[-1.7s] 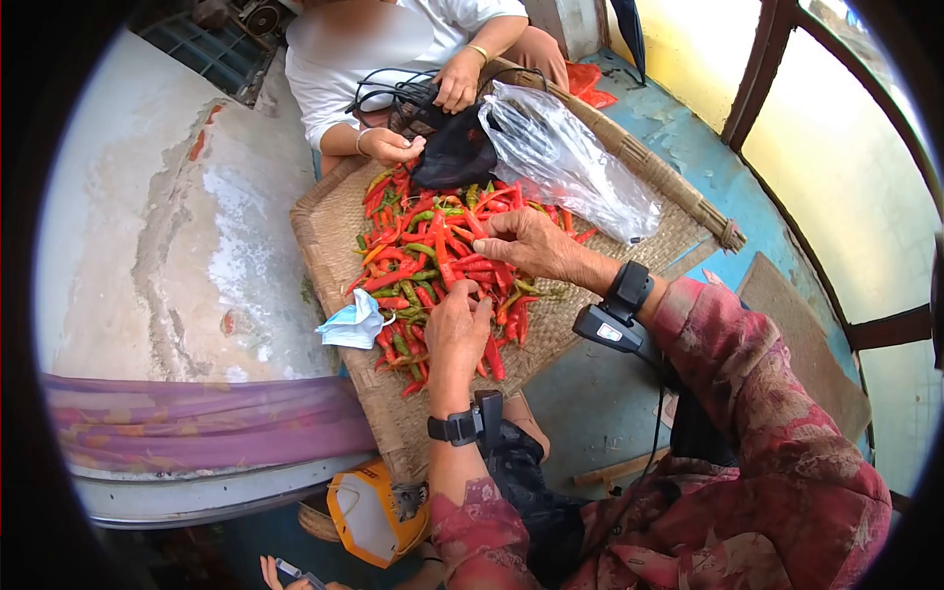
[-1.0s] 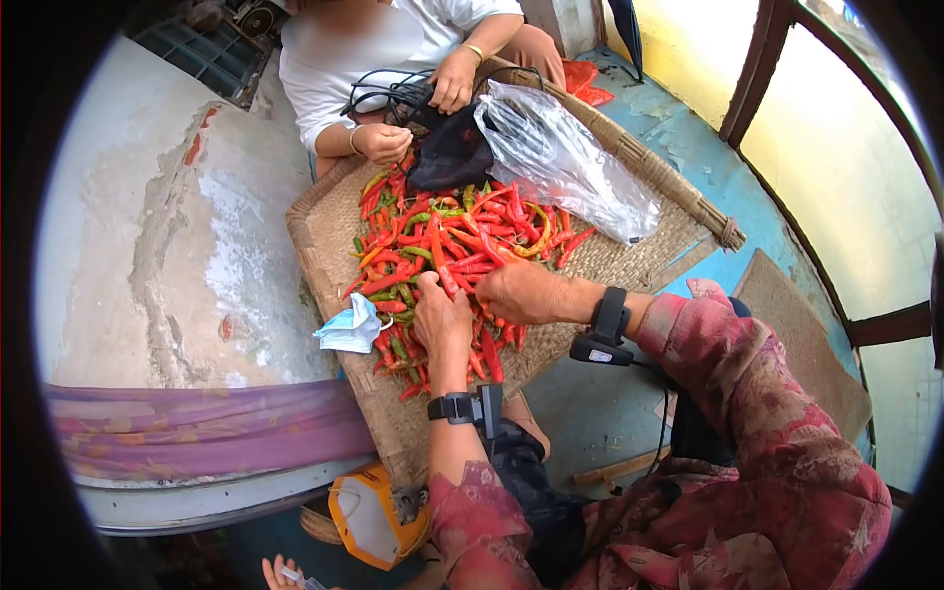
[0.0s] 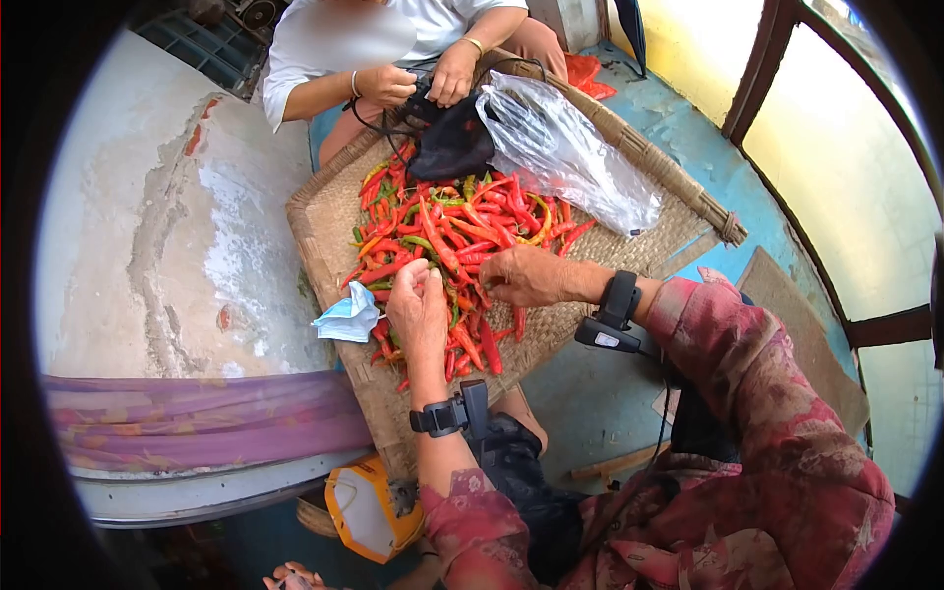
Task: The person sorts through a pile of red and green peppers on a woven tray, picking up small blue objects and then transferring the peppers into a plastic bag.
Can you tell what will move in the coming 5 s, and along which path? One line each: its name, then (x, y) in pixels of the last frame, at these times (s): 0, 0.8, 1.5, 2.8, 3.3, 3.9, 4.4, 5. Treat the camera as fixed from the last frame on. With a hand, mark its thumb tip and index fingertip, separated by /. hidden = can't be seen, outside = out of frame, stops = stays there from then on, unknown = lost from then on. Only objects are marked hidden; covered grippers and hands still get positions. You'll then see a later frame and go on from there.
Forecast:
long red chili pepper: (437, 237) (437, 237) (437, 237) (437, 237) (445, 234) (464, 220) hidden hidden
yellow-green chili pepper: hidden hidden hidden (457, 218) (487, 221) hidden hidden (512, 231)
left hand: (433, 270)/(421, 262) (461, 324)/(459, 324) (451, 298)/(436, 285) (419, 285)/(409, 275) (470, 255)/(448, 263) (489, 278)/(477, 274) (500, 293)/(488, 294) (417, 280)/(413, 277)
right hand: (496, 296)/(493, 287) (481, 300)/(472, 298) (511, 327)/(504, 320) (463, 241)/(475, 245) (493, 231)/(496, 215) (461, 244)/(481, 253) (480, 245)/(483, 236) (481, 360)/(483, 337)

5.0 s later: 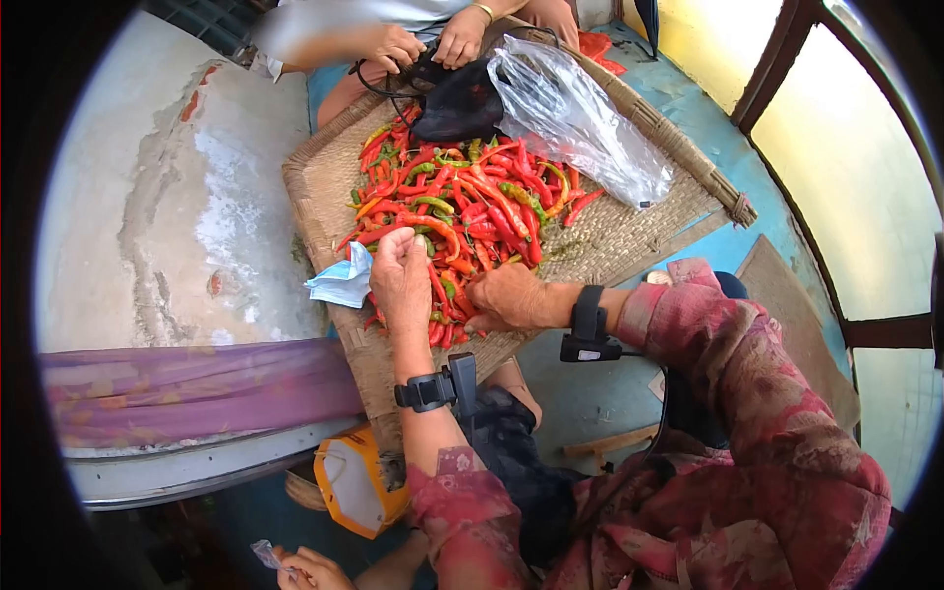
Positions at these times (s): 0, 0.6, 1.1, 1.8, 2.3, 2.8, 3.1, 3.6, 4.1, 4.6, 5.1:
left hand: (418, 240)/(413, 238) (440, 304)/(418, 277) (470, 278)/(450, 268) (450, 256)/(448, 257) (463, 256)/(456, 257) (474, 257)/(464, 258) (474, 256)/(466, 259) (455, 240)/(450, 239) (455, 233)/(427, 202) (479, 252)/(464, 222) (472, 256)/(461, 227)
right hand: (481, 327)/(483, 303) (478, 285)/(482, 268) (473, 208)/(475, 204) (482, 245)/(477, 229) (480, 245)/(483, 230) (491, 256)/(486, 243) (490, 263)/(484, 248) (500, 248)/(493, 230) (514, 265)/(516, 263) (500, 208)/(507, 198) (497, 283)/(504, 270)

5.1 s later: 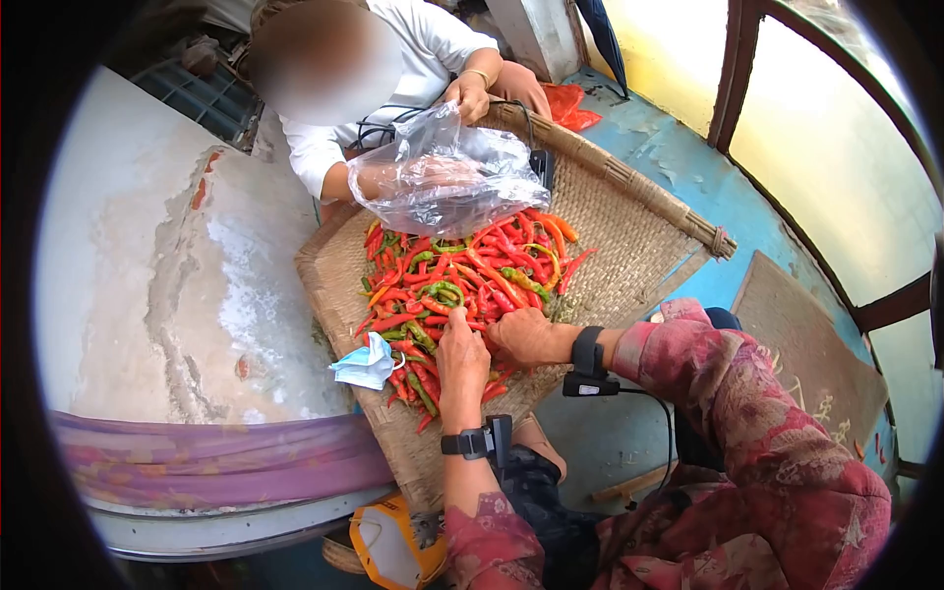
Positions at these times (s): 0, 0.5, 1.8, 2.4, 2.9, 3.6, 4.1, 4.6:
left hand: (475, 334)/(462, 310) (478, 339)/(477, 333) (477, 324)/(466, 319) (484, 321)/(474, 321) stops
right hand: (501, 355)/(507, 342) (502, 343)/(508, 335) (508, 312)/(503, 297) (506, 310)/(502, 292) (501, 310)/(497, 291) (500, 322)/(495, 304) stops

